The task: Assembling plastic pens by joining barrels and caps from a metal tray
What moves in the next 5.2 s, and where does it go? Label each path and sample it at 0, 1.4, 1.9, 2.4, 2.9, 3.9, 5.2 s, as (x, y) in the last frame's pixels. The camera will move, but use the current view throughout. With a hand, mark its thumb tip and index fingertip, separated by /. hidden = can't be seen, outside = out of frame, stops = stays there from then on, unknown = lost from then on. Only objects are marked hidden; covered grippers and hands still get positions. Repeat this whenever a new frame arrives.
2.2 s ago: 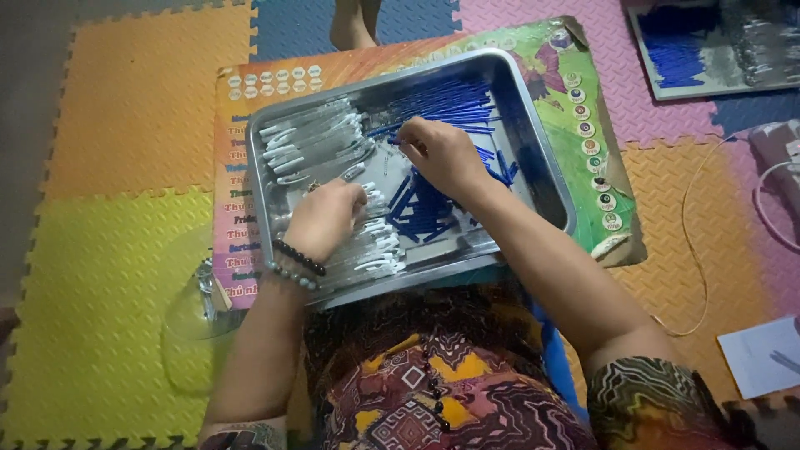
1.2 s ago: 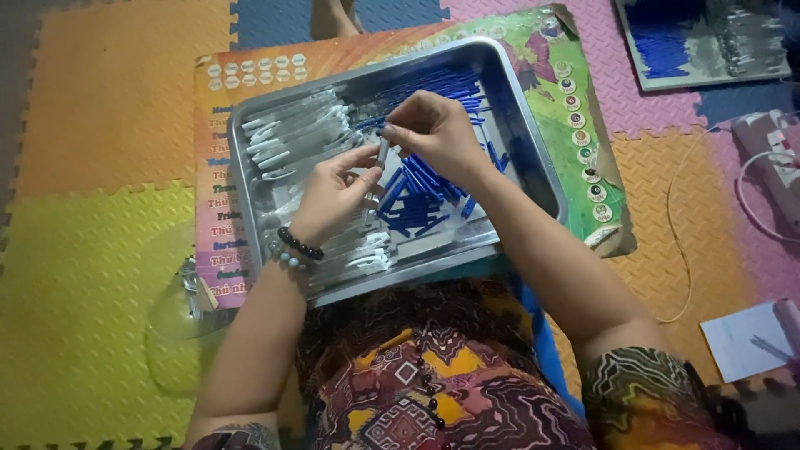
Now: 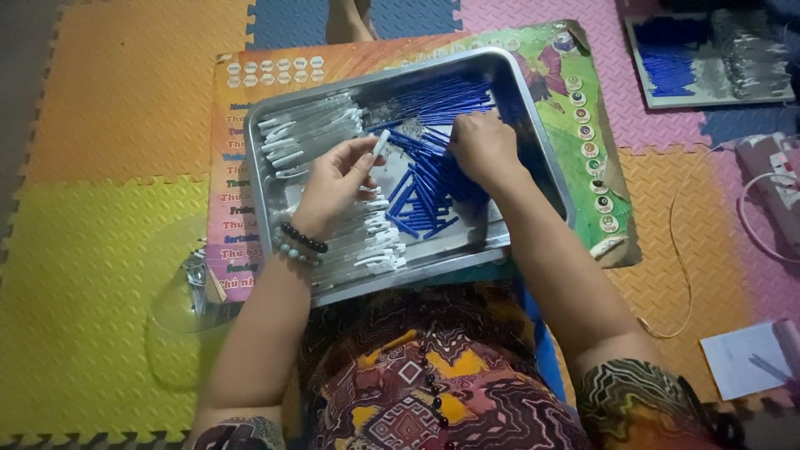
left hand: (372, 154)/(377, 140) (379, 169)/(391, 157) (375, 163)/(384, 150) (361, 147)/(373, 134) stops
right hand: (461, 138)/(460, 142) (419, 131)/(419, 129) (401, 154)/(374, 105) (404, 188)/(401, 180) (398, 189)/(404, 179) (430, 138)/(431, 135) (402, 151)/(400, 146)

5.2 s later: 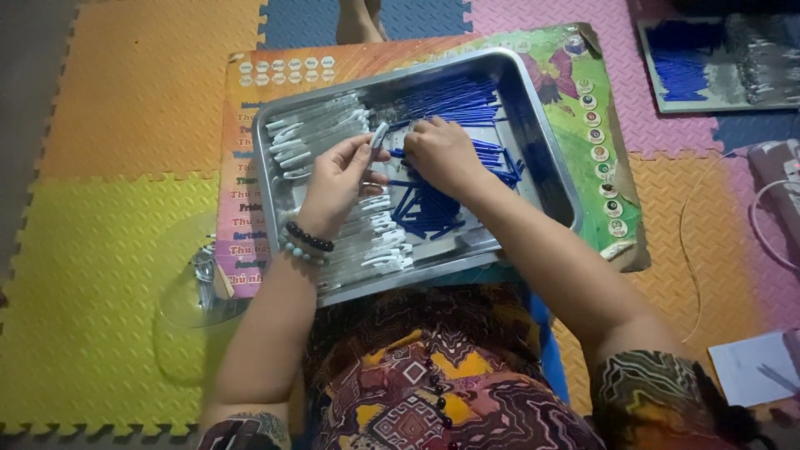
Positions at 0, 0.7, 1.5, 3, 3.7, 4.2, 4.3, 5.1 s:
clear pen barrel with white clip: (374, 145) (388, 153) (391, 155) (391, 160) (389, 156) (182, 193) (181, 230) hidden
left hand: (366, 145)/(378, 139) (379, 155)/(390, 145) (383, 159)/(392, 147) (384, 160)/(395, 152) (380, 157)/(391, 150) (187, 205)/(179, 188) (185, 241)/(180, 231) (359, 190)/(361, 191)
right hand: (410, 152)/(408, 147) (420, 118)/(422, 109) (414, 130)/(421, 105) (411, 139)/(408, 146) (414, 134)/(401, 132) (411, 167)/(413, 164) (409, 168)/(409, 164) (417, 145)/(417, 136)

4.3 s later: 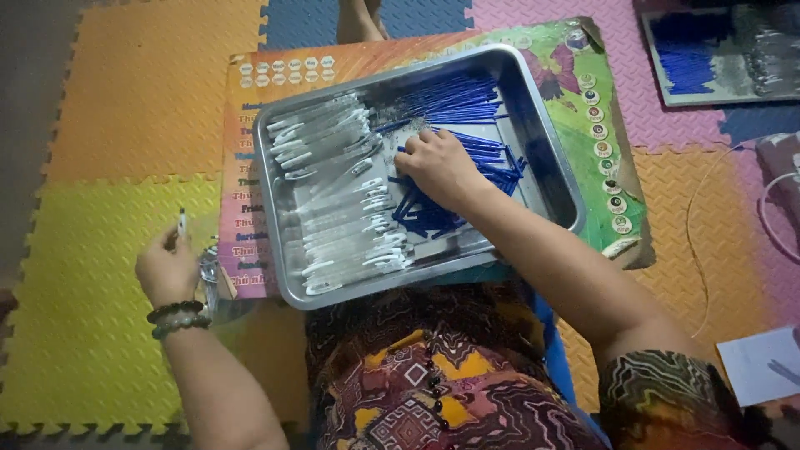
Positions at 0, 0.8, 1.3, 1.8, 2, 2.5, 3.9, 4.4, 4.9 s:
clear pen barrel with white clip: hidden hidden (406, 155) (401, 154) (401, 155) (393, 151) (389, 158) (378, 155) (389, 154)
short blue pen tube: hidden hidden hidden hidden hidden hidden hidden (430, 148) (414, 132)
left hand: (185, 239)/(180, 230) (359, 187)/(360, 188) (407, 161)/(409, 142) (395, 163)/(401, 144) (397, 164)/(403, 148) (390, 156)/(397, 137) (385, 160)/(393, 143) (377, 150)/(383, 132) (385, 158)/(394, 142)
right hand: (409, 164)/(408, 160) (416, 141)/(416, 132) (414, 118)/(419, 110) (421, 118)/(422, 112) (420, 118)/(422, 113) (447, 119)/(445, 111) (416, 126)/(402, 118) (432, 168)/(436, 161) (426, 144)/(415, 128)

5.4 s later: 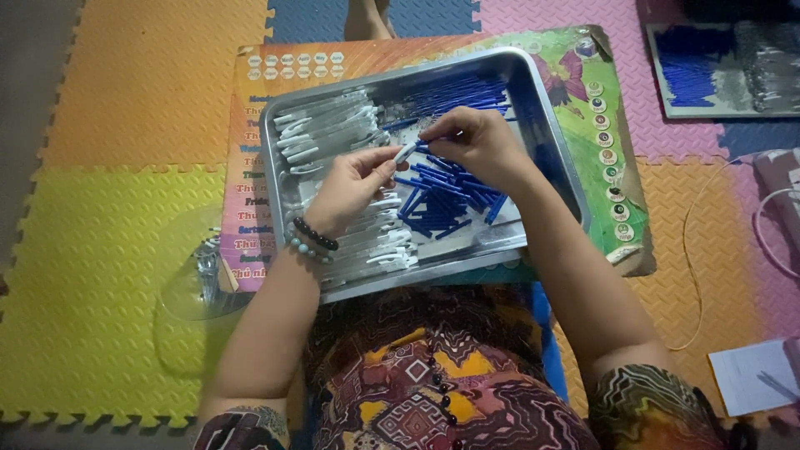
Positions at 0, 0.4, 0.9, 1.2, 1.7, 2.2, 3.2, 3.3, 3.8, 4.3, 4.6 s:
clear pen barrel with white clip: (399, 159) (402, 158) (403, 158) (402, 159) (404, 160) (408, 150) (375, 135) (296, 124) hidden hidden hidden
left hand: (394, 163)/(403, 148) (397, 164)/(405, 144) (397, 163)/(405, 146) (396, 164)/(404, 148) (397, 164)/(405, 149) (392, 170)/(399, 157) (359, 159)/(366, 145) (291, 160)/(294, 138) (199, 256)/(195, 271) (344, 193)/(347, 187) (348, 183)/(349, 175)
right hand: (432, 152)/(425, 137) (442, 116)/(430, 103) (435, 125)/(433, 113) (432, 130)/(423, 124) (425, 143)/(420, 139) (437, 127)/(436, 130) (446, 118)/(435, 110) (444, 123)/(443, 123) (406, 161)/(403, 168) (404, 150)/(409, 146) (421, 125)/(425, 124)

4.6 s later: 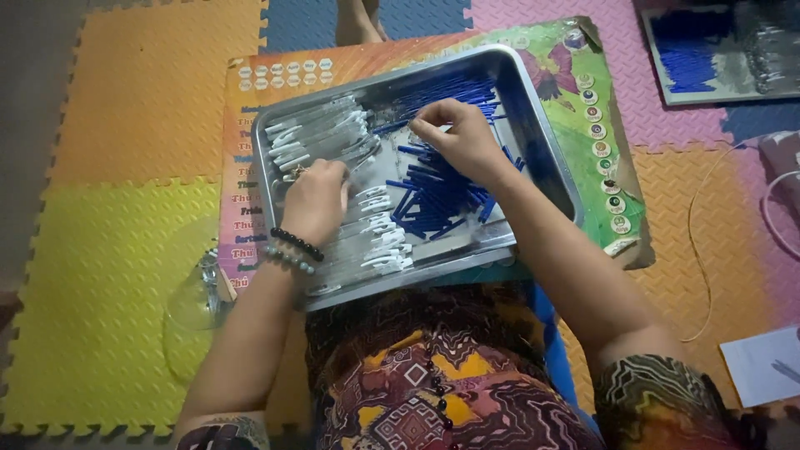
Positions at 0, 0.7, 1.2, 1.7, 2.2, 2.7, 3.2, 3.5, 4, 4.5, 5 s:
clear pen barrel with white clip: (348, 179) (393, 152) (375, 138) (378, 153) (386, 154) (376, 142) (372, 141) (378, 142) (380, 145) (378, 151) (386, 161)
left hand: (343, 186)/(344, 178) (383, 173)/(383, 158) (376, 157)/(371, 137) (376, 169)/(373, 146) (378, 172)/(379, 151) (373, 166)/(374, 142) (371, 163)/(370, 141) (374, 165)/(372, 144) (378, 166)/(376, 145) (376, 169)/(376, 146) (380, 178)/(387, 154)
right hand: (412, 125)/(417, 125) (412, 121)/(408, 120) (471, 145)/(468, 142) (439, 120)/(438, 120) (429, 124)/(427, 127) (422, 122)/(421, 120) (425, 119)/(424, 116) (431, 103)/(428, 97) (433, 106)/(425, 105) (425, 114)/(419, 116) (424, 114)/(422, 113)

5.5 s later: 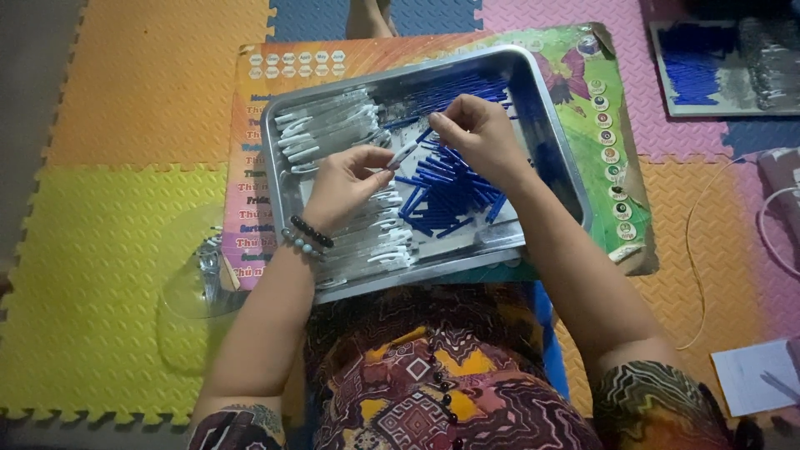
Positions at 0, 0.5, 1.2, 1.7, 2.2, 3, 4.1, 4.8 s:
clear pen barrel with white clip: (396, 159) (398, 158) (400, 160) (400, 161) (314, 131) hidden hidden hidden
clear pen barrel with white clip: hidden hidden hidden hidden hidden hidden (389, 128) (418, 131)
left hand: (389, 176)/(396, 155) (392, 172)/(398, 152) (392, 175)/(398, 155) (395, 178)/(399, 160) (313, 154)/(314, 129) (309, 154)/(316, 142) (355, 124)/(348, 130) (408, 167)/(408, 146)
right hand: (433, 120)/(435, 126) (424, 135)/(423, 140) (419, 130)/(432, 160) (419, 129)/(439, 162) (422, 148)/(424, 146) (429, 126)/(426, 120) (422, 124)/(427, 116) (437, 107)/(429, 94)

